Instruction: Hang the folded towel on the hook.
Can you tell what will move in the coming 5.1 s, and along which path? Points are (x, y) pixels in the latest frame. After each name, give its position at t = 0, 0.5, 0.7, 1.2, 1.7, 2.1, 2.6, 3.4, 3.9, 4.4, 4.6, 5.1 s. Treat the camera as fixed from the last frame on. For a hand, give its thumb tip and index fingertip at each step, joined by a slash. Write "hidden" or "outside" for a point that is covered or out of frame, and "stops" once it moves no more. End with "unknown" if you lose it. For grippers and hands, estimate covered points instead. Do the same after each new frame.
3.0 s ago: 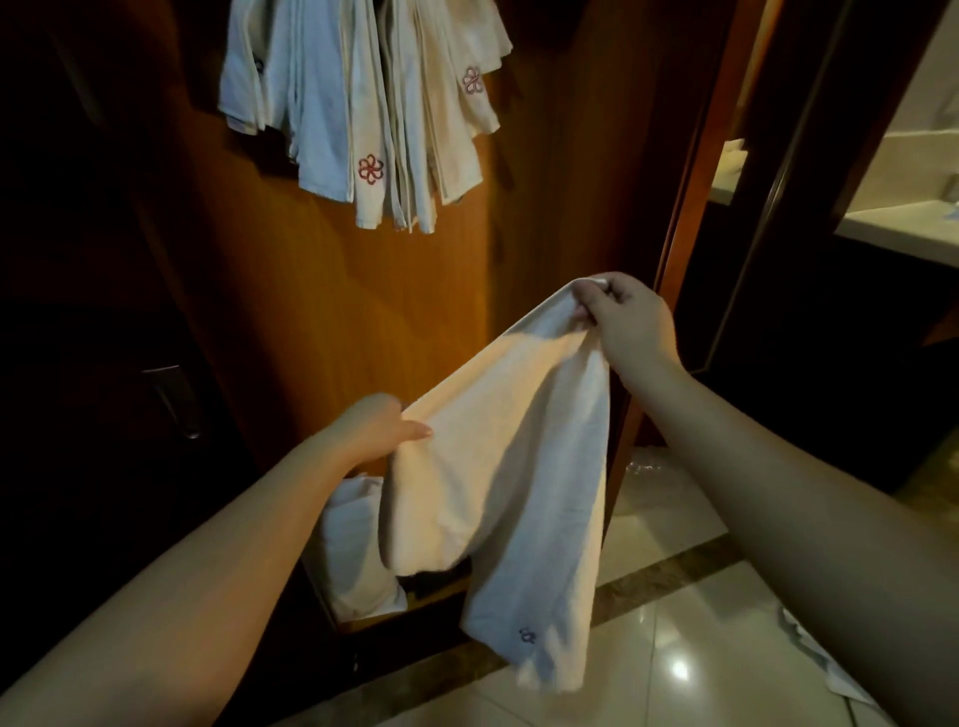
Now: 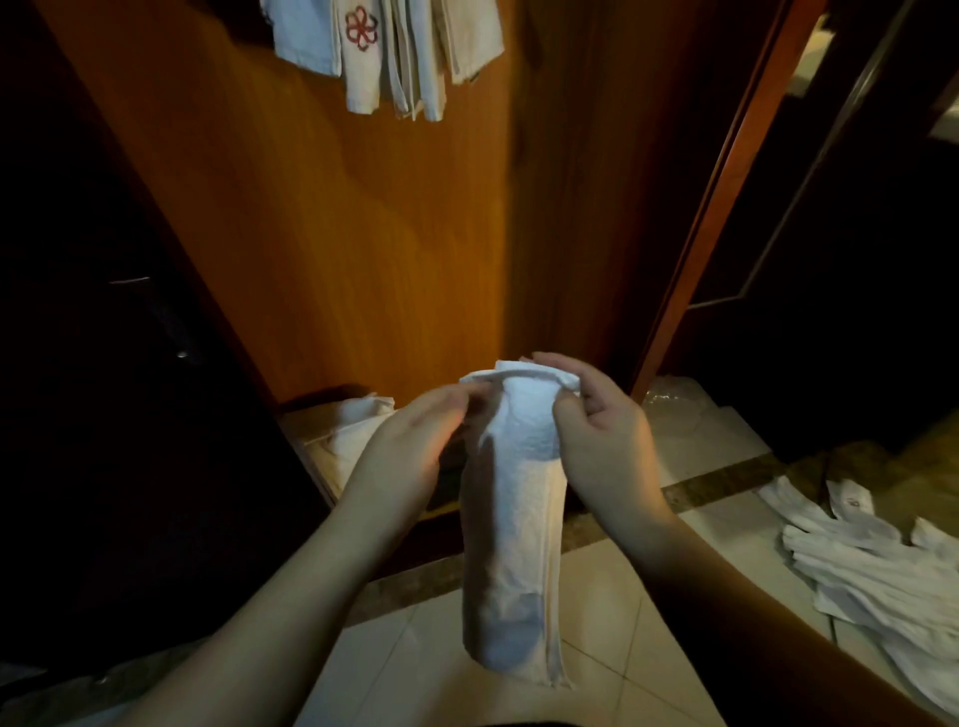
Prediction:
white towel with red flower: (514, 517) (566, 467) (555, 455) (558, 445) (573, 440) (539, 418) (510, 448) (511, 438) (496, 473) (494, 476) (495, 465) (493, 498)
left hand: (471, 395)/(493, 377) (457, 427)/(459, 424) (433, 367)/(437, 366) (449, 315)/(446, 303) (462, 279)/(443, 278) (463, 212)/(442, 214) (410, 210)/(387, 226) (432, 321)/(448, 320) (459, 395)/(477, 414) (459, 369)/(485, 373) (464, 365)/(490, 362) (519, 376)/(520, 377)
right hand: (549, 389)/(525, 352) (647, 332)/(615, 307) (675, 333)/(642, 313) (686, 313)/(653, 298) (718, 262)/(712, 227) (710, 250)/(684, 224) (654, 289)/(607, 288) (622, 310)/(594, 307) (534, 401)/(511, 412) (537, 387)/(508, 381) (533, 390)/(504, 380) (475, 447)/(468, 384)

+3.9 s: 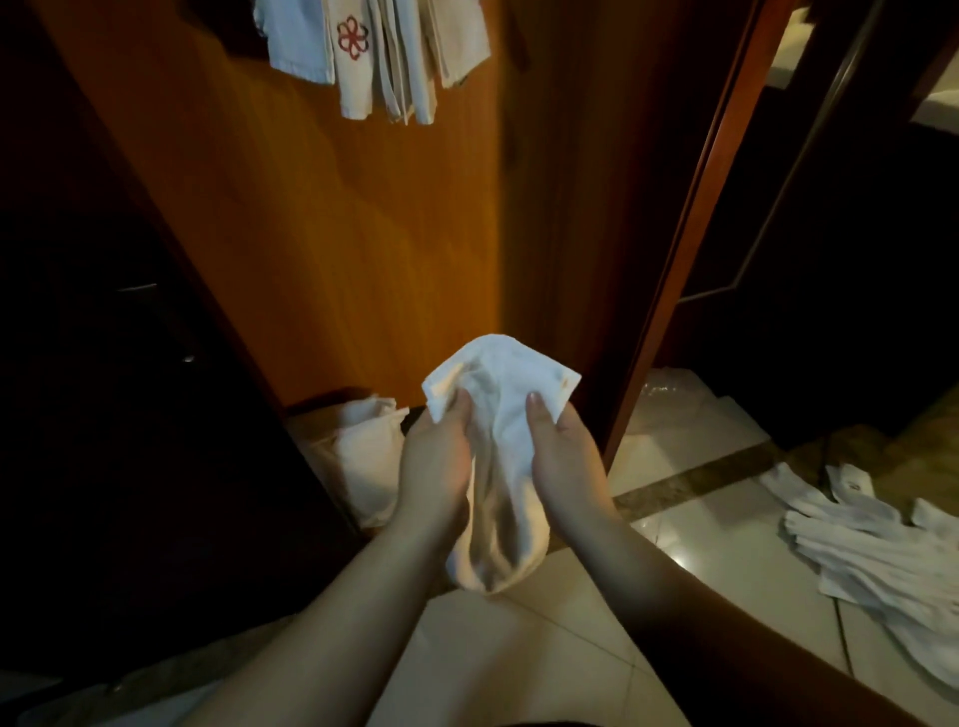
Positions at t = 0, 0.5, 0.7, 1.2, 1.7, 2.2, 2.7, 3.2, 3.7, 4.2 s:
white towel with red flower: (499, 457) (497, 458) (497, 446) (496, 478) (509, 454) (530, 384) (514, 325) (538, 308) (533, 352) (569, 274)
left hand: (460, 384)/(478, 402) (459, 356)/(484, 361) (464, 353)/(488, 350) (517, 358)/(518, 363) (501, 319)/(471, 306) (493, 227)/(508, 226) (478, 85)/(473, 95) (501, 14)/(482, 38) (459, 82)/(467, 112) (540, 287)/(534, 272)
right hand: (532, 387)/(510, 398) (534, 371)/(507, 367) (531, 373)/(503, 366) (477, 431)/(469, 372) (526, 318)/(518, 318) (544, 369)/(540, 333) (538, 341)/(524, 320) (569, 347)/(533, 330) (587, 315)/(524, 316) (621, 152)/(580, 179)

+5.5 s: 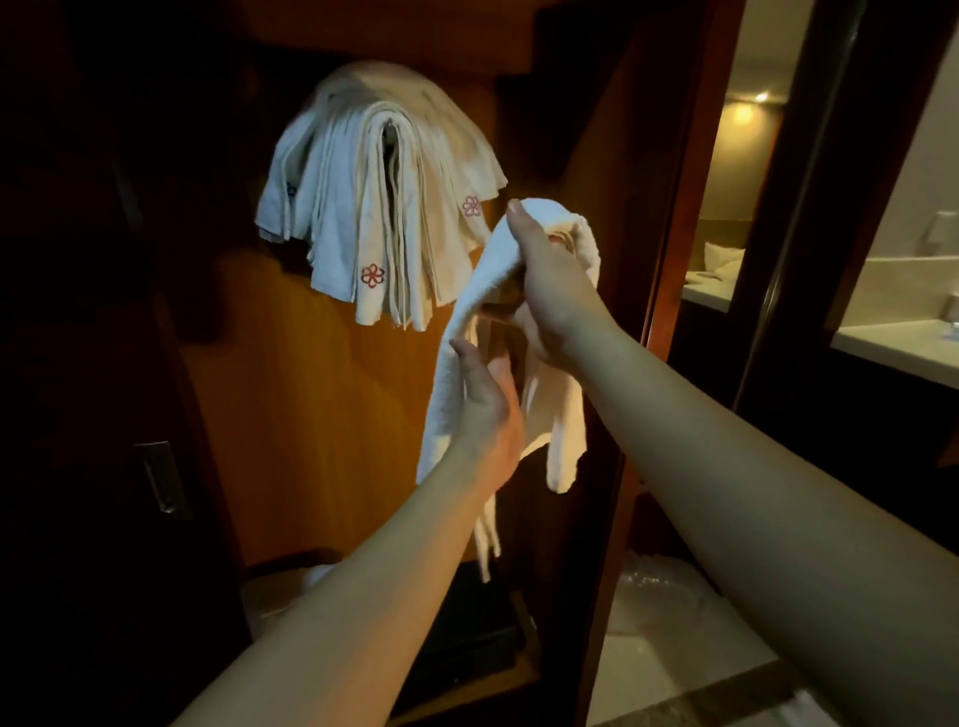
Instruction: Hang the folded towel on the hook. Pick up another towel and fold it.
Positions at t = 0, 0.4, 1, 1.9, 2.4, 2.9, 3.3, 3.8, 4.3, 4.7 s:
white towel with red flower: (487, 285) (506, 255) (414, 143) (375, 93) (380, 104) (386, 104) (386, 104) hidden hidden hidden
left hand: (486, 338)/(501, 338) (423, 266)/(435, 270) (347, 90)/(352, 134) (323, 55)/(346, 95) (316, 119)/(334, 140) (339, 262)/(342, 284) (462, 362)/(458, 364) (685, 558)/(675, 543) (799, 642)/(787, 633) (870, 687)/(856, 683)
right hand: (499, 208)/(502, 239) (572, 221)/(560, 240) (470, 127)/(476, 153) (412, 70)/(419, 87) (444, 120)/(458, 139) (446, 269)/(453, 274) (521, 363)/(516, 372) (733, 588)/(735, 563) outside outside

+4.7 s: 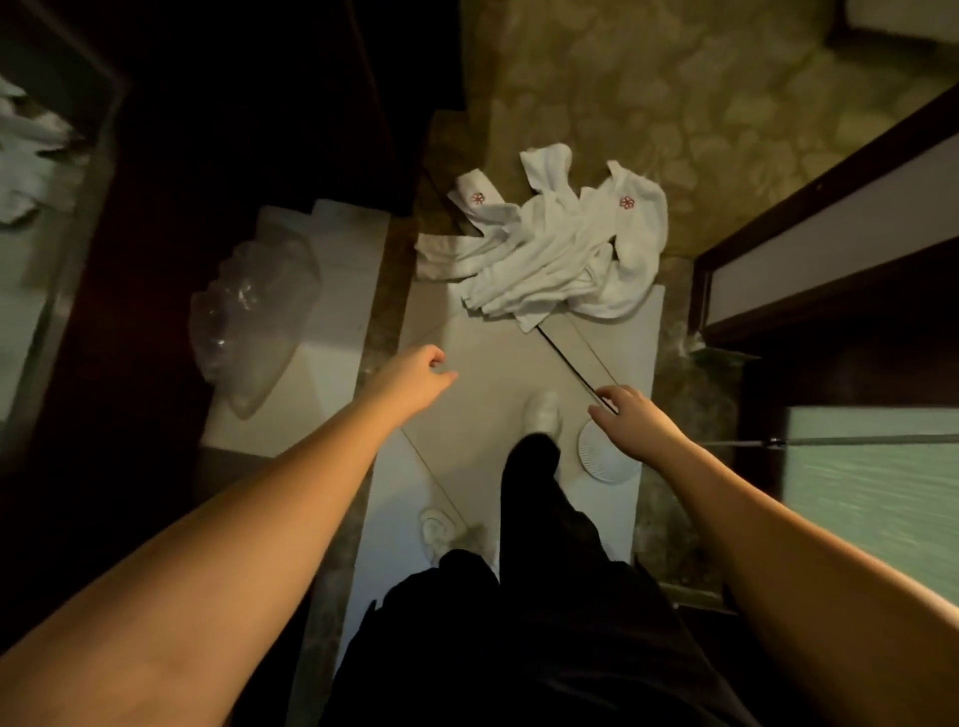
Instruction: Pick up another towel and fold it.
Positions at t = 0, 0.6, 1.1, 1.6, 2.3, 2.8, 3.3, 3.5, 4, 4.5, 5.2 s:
white towel with red flower: (479, 237) (479, 237) (479, 237) (499, 238) (496, 240) (529, 186) (517, 113) (470, 115) (389, 203) (322, 368) outside
left hand: (456, 368)/(444, 355) (537, 247)/(530, 257) (490, 245)/(486, 244) (488, 254)/(484, 252) (490, 260)/(482, 256) (510, 186)/(496, 165) (480, 48)/(492, 58) outside outside outside unknown
right hand: (588, 407)/(596, 392) (597, 281)/(599, 287) (516, 237)/(514, 234) (510, 251)/(515, 243) (510, 226)/(517, 226) (537, 136)/(543, 135) (586, 16)/(598, 19) outside (379, 233)/(410, 48) (309, 381)/(373, 217) unknown

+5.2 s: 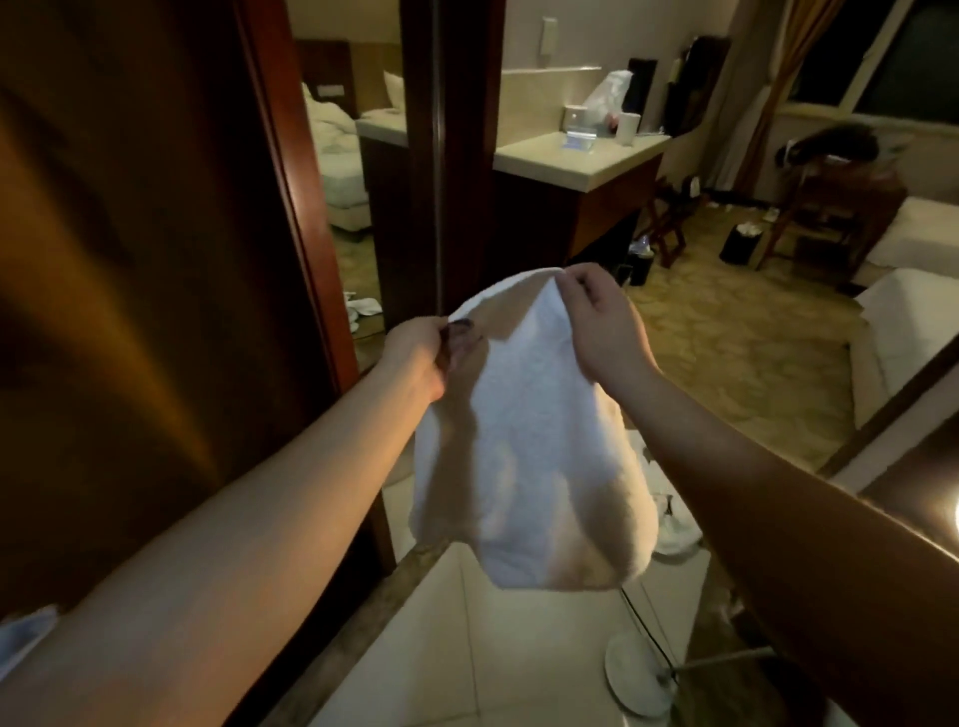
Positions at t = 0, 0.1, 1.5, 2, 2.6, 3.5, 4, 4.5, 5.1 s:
white towel with red flower: (532, 442) (503, 472) outside outside outside outside outside outside outside
left hand: (450, 329)/(469, 332) (442, 349)/(441, 332) outside outside outside outside outside outside outside
right hand: (561, 271)/(552, 285) (514, 282)/(504, 298) (254, 482)/(269, 485) (78, 525)/(16, 535) outside outside (164, 607)/(163, 588) (39, 645)/(21, 612) outside

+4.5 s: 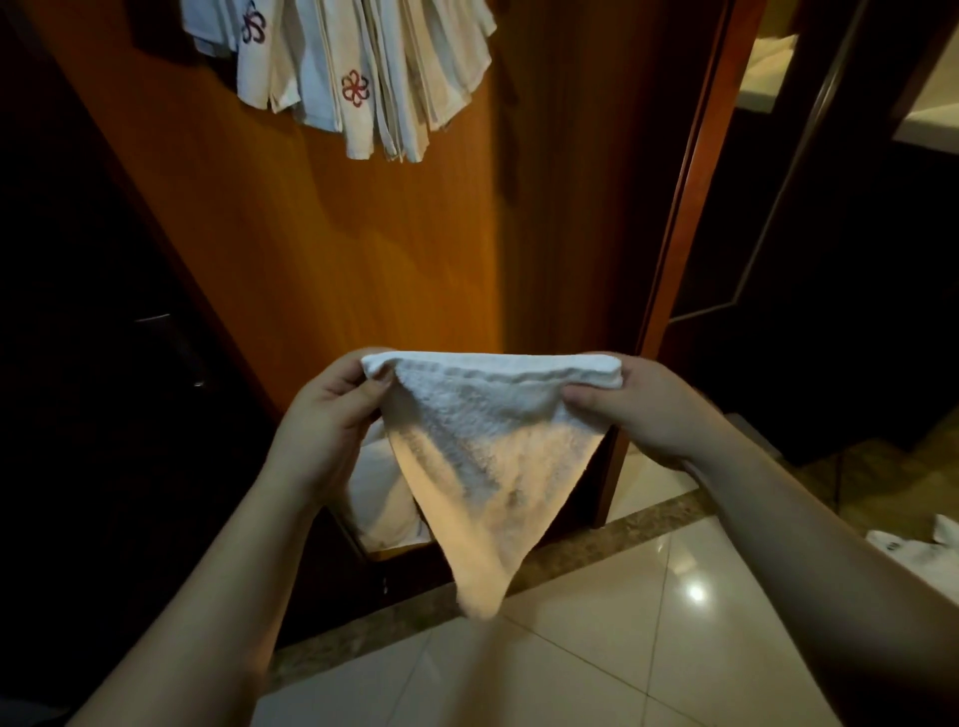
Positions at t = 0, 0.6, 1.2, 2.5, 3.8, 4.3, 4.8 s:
white towel with red flower: (491, 457) (499, 466) (524, 473) (508, 467) hidden hidden (547, 429)
left hand: (394, 366)/(412, 360) (349, 339)/(379, 336) (418, 357)/(439, 356) (461, 362)/(481, 380) unknown
right hand: (556, 389)/(546, 369) (601, 276)/(542, 293) (611, 285)/(550, 306) (521, 376)/(491, 397) unknown

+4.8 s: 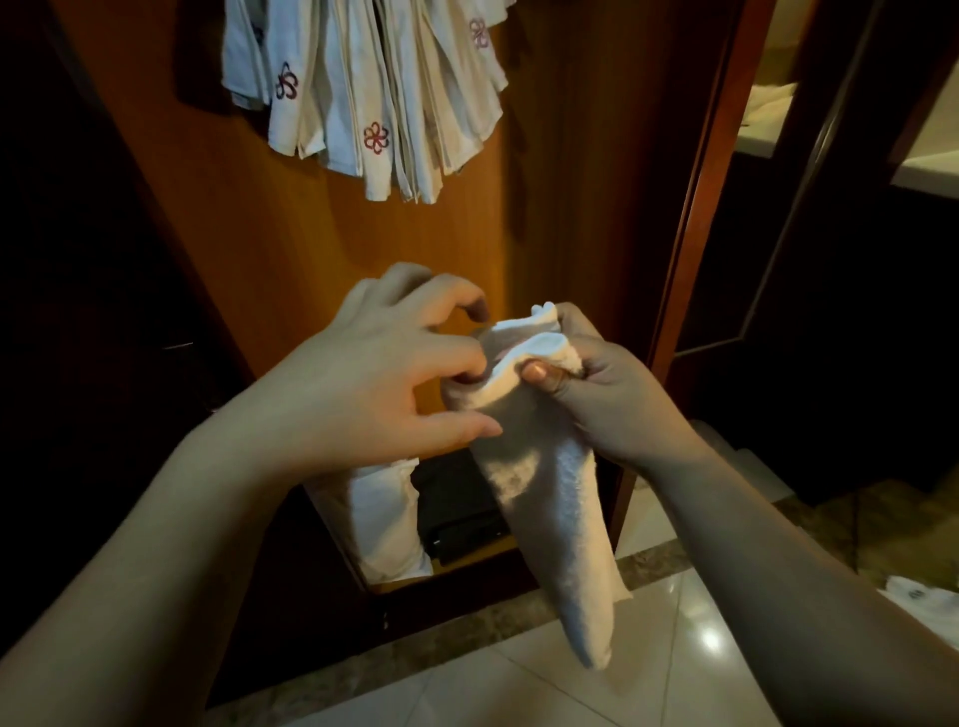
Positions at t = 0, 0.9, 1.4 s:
white towel with red flower: (547, 465) (545, 485) (542, 460)
left hand: (507, 429)/(491, 409) (525, 344)/(499, 362) (528, 308)/(538, 299)
right hand: (516, 362)/(492, 362) (581, 319)/(601, 277) (592, 265)/(593, 227)

